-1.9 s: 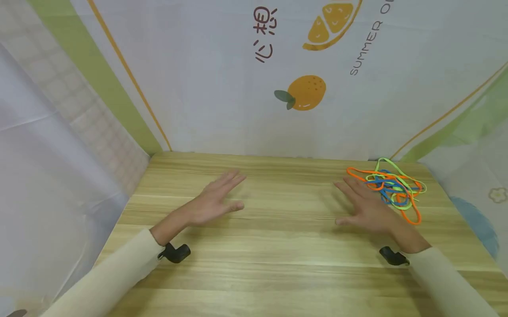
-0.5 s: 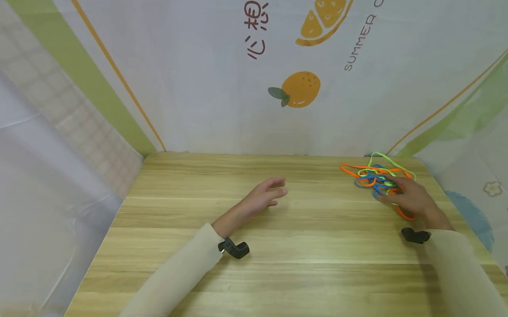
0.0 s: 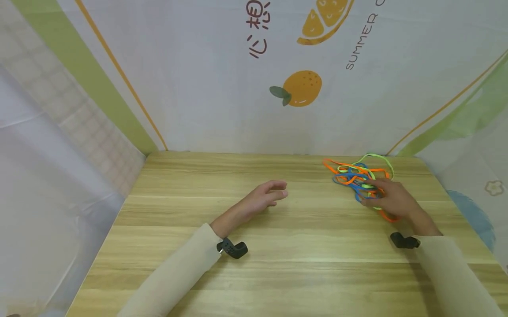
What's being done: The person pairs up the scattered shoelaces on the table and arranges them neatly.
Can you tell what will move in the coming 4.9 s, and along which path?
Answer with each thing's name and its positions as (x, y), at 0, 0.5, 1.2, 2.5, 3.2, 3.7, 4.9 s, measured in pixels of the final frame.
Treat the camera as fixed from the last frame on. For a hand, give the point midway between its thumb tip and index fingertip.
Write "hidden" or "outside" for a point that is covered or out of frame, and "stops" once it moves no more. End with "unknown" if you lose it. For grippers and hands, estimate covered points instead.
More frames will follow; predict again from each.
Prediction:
tangled bunch of colored shoelaces: (361, 180) (335, 188) (304, 206) (278, 242) (280, 250) stops
neon green shoelace: (376, 156) (354, 161) (318, 169) (283, 190) (279, 195) stops
left hand: (282, 189) (284, 191) (278, 194) (249, 241) (246, 232) (255, 225) (243, 214)
right hand: (360, 193) (337, 205) (313, 225) (292, 262) (301, 236) (302, 219) (311, 215)

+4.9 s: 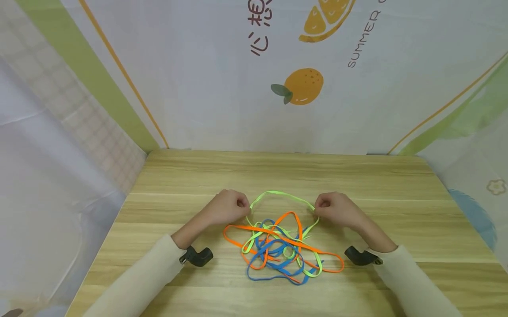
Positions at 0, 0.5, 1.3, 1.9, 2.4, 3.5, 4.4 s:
left hand: (244, 212) (234, 198) (219, 189) (202, 187) (193, 187) (179, 187) (170, 183)
right hand: (312, 214) (320, 208) (338, 200) (350, 197) (363, 194) (380, 193) (386, 191)

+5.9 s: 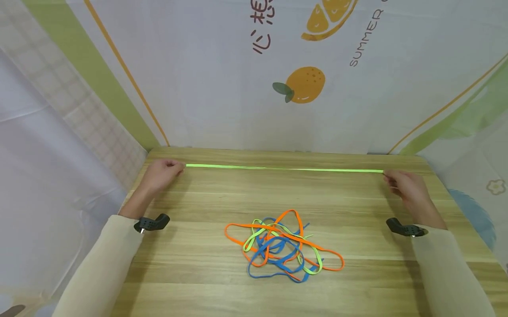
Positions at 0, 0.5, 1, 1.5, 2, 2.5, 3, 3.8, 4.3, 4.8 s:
left hand: (179, 167) (183, 161) (187, 159) (191, 160) (193, 162) (192, 163) (185, 162) (206, 166) (239, 192) (255, 215)
right hand: (380, 173) (377, 168) (371, 163) (365, 164) (365, 168) (363, 170) (368, 172) (354, 172) (326, 189) (301, 216)

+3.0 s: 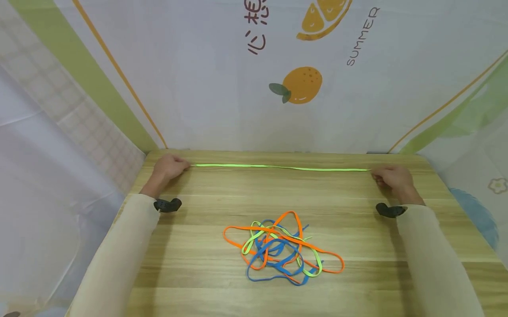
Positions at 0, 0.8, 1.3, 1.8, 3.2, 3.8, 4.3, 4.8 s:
neon green shoelace: (281, 234) (281, 234) (281, 234) (281, 234) (283, 231) (282, 227) (282, 225) (282, 222)
left hand: (183, 164) (204, 168) (236, 194) (253, 217) (265, 230) (266, 229) (269, 230) (257, 224)
right hand: (368, 173) (353, 172) (324, 190) (299, 218) (288, 236) (289, 231) (288, 230) (298, 228)

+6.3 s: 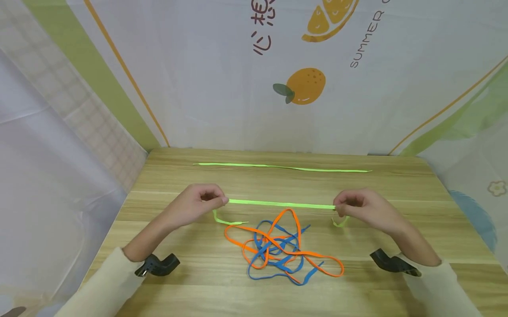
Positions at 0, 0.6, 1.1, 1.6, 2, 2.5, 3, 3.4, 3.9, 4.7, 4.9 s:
neon green shoelace: (281, 204) (282, 199) (281, 200) (282, 200) (283, 197) (286, 194) (288, 192) (288, 190) (287, 187) (285, 181) (285, 177)
left hand: (222, 205) (209, 197) (201, 195) (194, 194) (191, 193) (188, 193) (184, 190) (180, 188) (176, 186) (177, 177) (177, 175)
right hand: (333, 211) (349, 206) (354, 207) (364, 209) (373, 204) (387, 202) (391, 200) (392, 199) (391, 195) (383, 188) (381, 185)

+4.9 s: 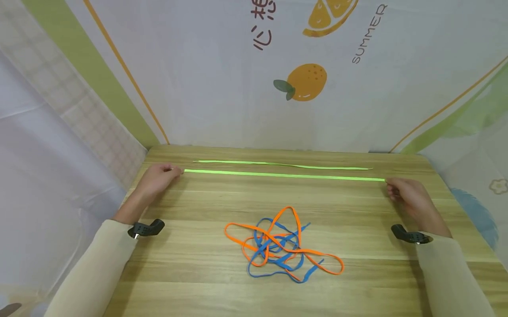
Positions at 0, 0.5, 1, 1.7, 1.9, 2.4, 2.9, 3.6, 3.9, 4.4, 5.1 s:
left hand: (177, 172) (180, 169) (183, 167) (185, 167) (185, 167) (185, 168) (185, 168) (183, 165) (180, 166) (185, 169) (237, 193)
right hand: (382, 183) (379, 180) (376, 179) (372, 178) (371, 177) (370, 176) (371, 177) (371, 176) (372, 175) (369, 176) (332, 187)

